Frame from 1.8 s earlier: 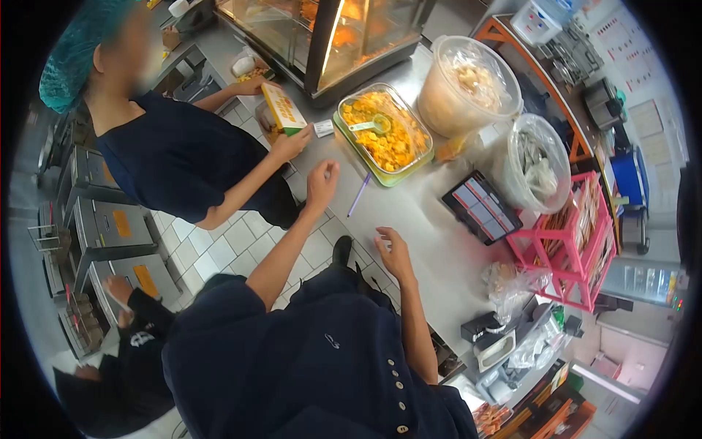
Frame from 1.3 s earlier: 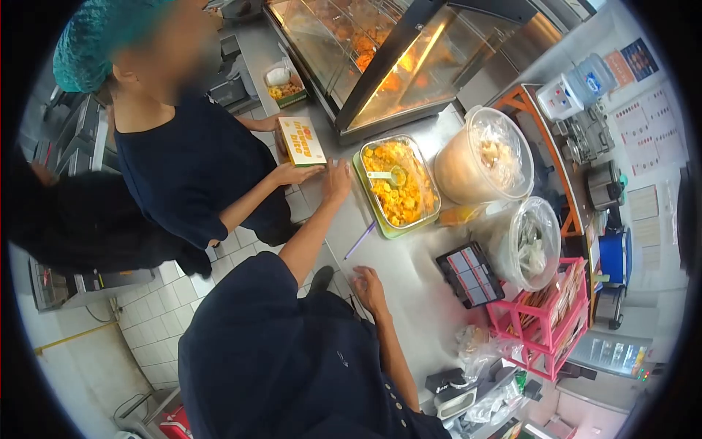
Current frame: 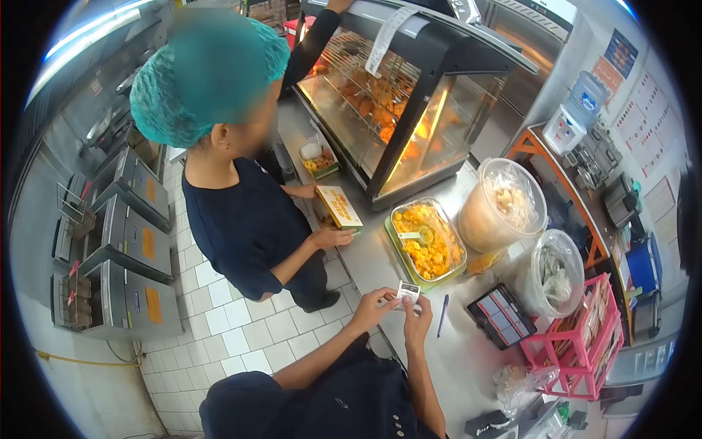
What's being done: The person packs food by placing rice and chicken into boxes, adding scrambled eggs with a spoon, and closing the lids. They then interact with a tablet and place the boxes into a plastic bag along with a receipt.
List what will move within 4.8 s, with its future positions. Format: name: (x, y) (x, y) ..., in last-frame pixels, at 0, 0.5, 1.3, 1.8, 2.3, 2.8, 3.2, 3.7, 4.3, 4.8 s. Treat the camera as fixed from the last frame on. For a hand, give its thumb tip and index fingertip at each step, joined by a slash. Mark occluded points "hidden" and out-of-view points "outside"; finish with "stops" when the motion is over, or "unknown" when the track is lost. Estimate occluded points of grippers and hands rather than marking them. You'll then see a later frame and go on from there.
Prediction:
white paper receipt: (407, 295) (395, 296) (428, 305) (457, 335) (467, 373) (468, 374) (469, 373) (457, 389) (465, 377) (463, 379)
printed cardboard meal box: (337, 210) (337, 210) (338, 212) (370, 248) (378, 264) (432, 327) (443, 329) stops
purple pen: (443, 315) (443, 315) (443, 315) (443, 315) (443, 315) (443, 315) (443, 315) (443, 315) (451, 288) (459, 302)
left hand: (398, 302)/(398, 295) (402, 270)/(410, 261) (341, 213)/(324, 201) (378, 236)/(370, 218) (407, 259)/(406, 256) (465, 308)/(465, 303) (457, 381)/(459, 373) (445, 394)/(447, 388) stops
right hand: (407, 298)/(411, 296) (393, 316)/(387, 317) (425, 333)/(413, 341) (445, 354)/(434, 354) (455, 389)/(452, 391) (458, 392)/(467, 390) (455, 389)/(458, 387) (481, 283)/(481, 280) (451, 306)/(451, 298) (503, 339)/(499, 335)

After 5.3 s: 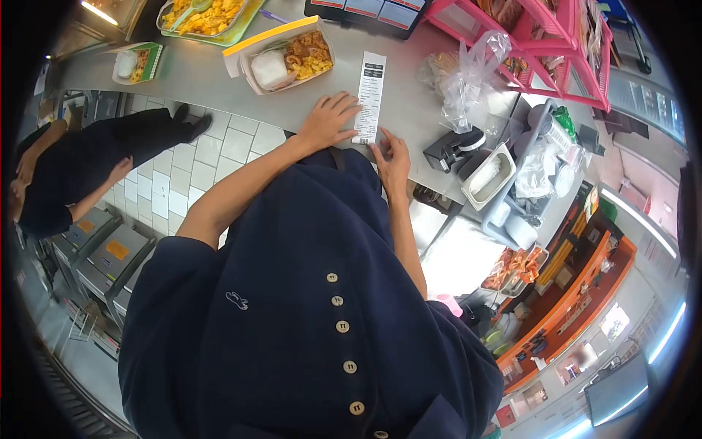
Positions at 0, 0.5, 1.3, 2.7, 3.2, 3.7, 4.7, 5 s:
white paper receipt: (369, 98) (369, 98) (352, 104) stops
small clear bag of chili sauce: hidden hidden hidden hidden hidden (285, 68) (302, 101) (304, 111)
right hand: (374, 146)/(383, 129) (367, 145)/(380, 130) (319, 30)/(319, 14) (318, 26)/(324, 34) (327, 39)/(334, 32) (276, 84)/(290, 62) (303, 103)/(309, 104) (303, 110)/(309, 114)

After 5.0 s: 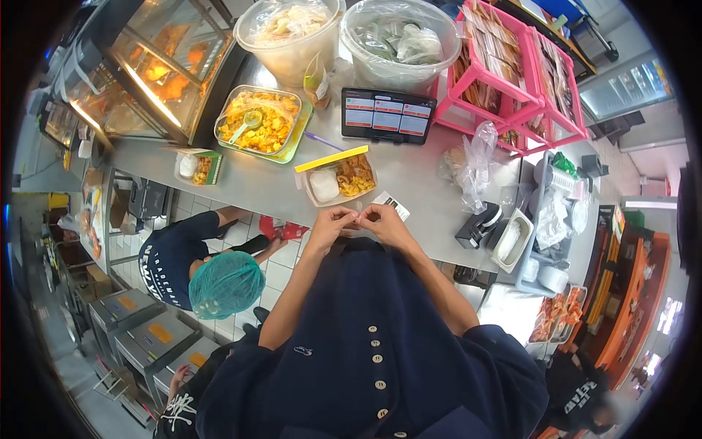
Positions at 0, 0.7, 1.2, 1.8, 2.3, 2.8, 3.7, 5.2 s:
small clear bag of chili sauce: (359, 218) (353, 236) (353, 239) (338, 237) (298, 239) (288, 232) (361, 230) (424, 309)
left hand: (354, 214)/(357, 216) (350, 235)/(348, 238) (351, 238)/(350, 241) (332, 241)/(331, 240) (294, 239)/(296, 237) (282, 230)/(286, 230) (360, 207)/(365, 223) (400, 336)/(399, 313)
right hand: (358, 218)/(362, 221) (402, 203)/(403, 202) (355, 242)/(360, 226) (339, 241)/(341, 238) (295, 243)/(302, 239) (285, 231)/(292, 237) (369, 212)/(356, 228) (411, 320)/(429, 317)

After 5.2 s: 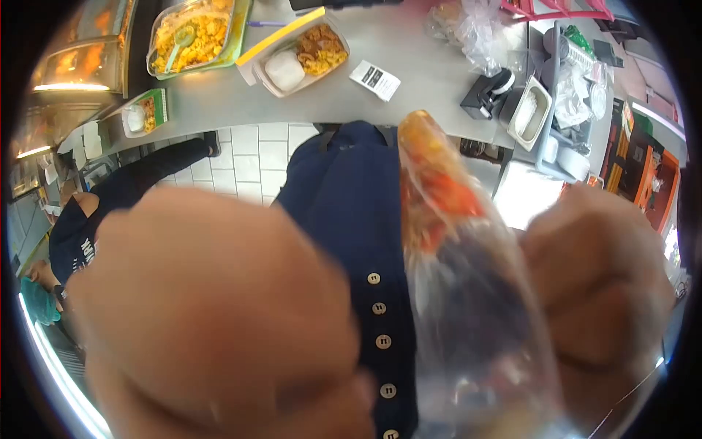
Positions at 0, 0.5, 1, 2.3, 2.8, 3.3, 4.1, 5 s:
printed cardboard meal box: (302, 58) (302, 58) (302, 58) (302, 59) (307, 64) (313, 65) stops
small clear bag of chili sauce: (466, 274) (421, 146) (373, 120) hidden hidden hidden hidden hidden
left hand: (416, 333)/(410, 295) (401, 143)/(398, 119) (349, 125)/(347, 114) (257, 64)/(267, 66) (266, 72)/(263, 65) (279, 74)/(278, 66) (272, 79)/(277, 72) (274, 73)/(274, 70)
right hand: (440, 311)/(477, 291) (420, 175)/(439, 131) (398, 119)/(403, 105) (324, 26)/(328, 19) (329, 39)/(332, 27) (340, 30)/(354, 19) (338, 54)/(348, 46) (360, 73)/(360, 51)

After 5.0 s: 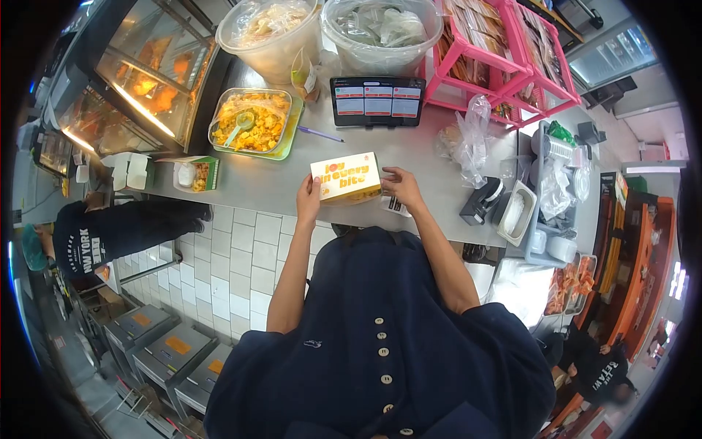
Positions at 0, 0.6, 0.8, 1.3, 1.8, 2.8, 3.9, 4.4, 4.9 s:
printed cardboard meal box: (347, 179) (346, 178) (347, 179) (347, 178) (346, 177) (350, 181) (347, 181) (349, 172) (356, 167)
left hand: (316, 177)/(315, 174) (316, 177)/(309, 169) (310, 175)/(308, 168) (308, 174)/(313, 169) (322, 180)/(312, 170) (320, 175)/(315, 177) (345, 209)/(348, 177) (363, 190)/(349, 158) (369, 185)/(354, 152)
right hand: (381, 187)/(382, 168) (381, 162)/(385, 155) (381, 174)/(387, 159) (392, 169)/(383, 163) (371, 166)/(372, 151) (377, 166)/(380, 163) (375, 198)/(360, 178) (455, 202)/(466, 197) (483, 218)/(477, 219)

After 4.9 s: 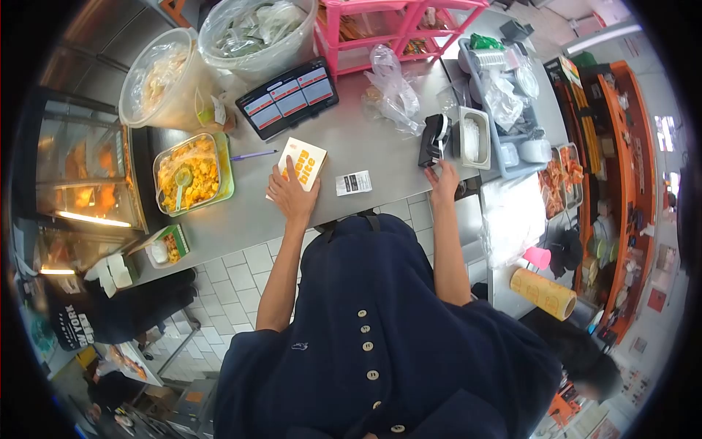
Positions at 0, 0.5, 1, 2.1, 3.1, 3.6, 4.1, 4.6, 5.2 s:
printed cardboard meal box: (298, 169) (311, 157) (308, 155) (328, 145) stops
printed cardboard meal box: (166, 248) (166, 248) (166, 248) (159, 255) (237, 216) (229, 217) (237, 211) (237, 216) (243, 211)
left hand: (317, 180)/(287, 157) (329, 168)/(299, 147) (329, 170)/(301, 145) (178, 240)/(180, 237) (224, 230)/(217, 219) (198, 224)/(198, 215) (226, 221)/(222, 215) (211, 221)/(221, 223) (226, 220)/(230, 220)
right hand: (441, 158)/(436, 161) (342, 172)/(346, 170) (333, 168)/(341, 165) outside (266, 197)/(273, 190) (253, 168)/(260, 149) (253, 197)/(260, 175) (243, 182)/(261, 177) (263, 181)/(267, 178)

